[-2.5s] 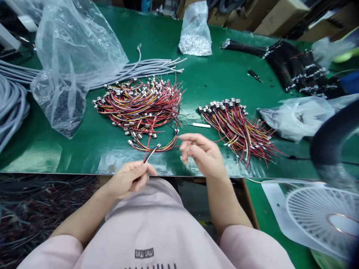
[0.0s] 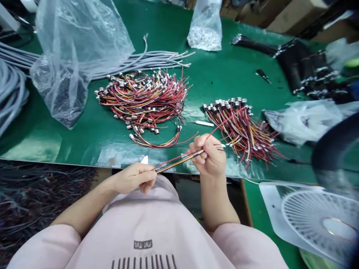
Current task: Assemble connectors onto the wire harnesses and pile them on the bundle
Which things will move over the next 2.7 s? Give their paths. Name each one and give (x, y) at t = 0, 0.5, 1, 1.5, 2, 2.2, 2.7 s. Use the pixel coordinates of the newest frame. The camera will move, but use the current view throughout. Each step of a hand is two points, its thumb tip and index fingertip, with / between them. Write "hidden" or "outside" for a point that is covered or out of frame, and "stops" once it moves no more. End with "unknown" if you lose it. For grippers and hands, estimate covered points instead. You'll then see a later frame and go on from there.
red, yellow and black wire harness with metal connector: (178, 160) (178, 162) (179, 162) (170, 158) (172, 160) (171, 160) (172, 157)
left hand: (160, 173)/(149, 189) (166, 170)/(158, 180) (165, 172)/(155, 180) (153, 155)/(158, 153) (152, 155)/(159, 149) (153, 155)/(158, 150) (152, 149)/(154, 149)
right hand: (206, 140)/(198, 147) (237, 195)/(245, 175) unknown

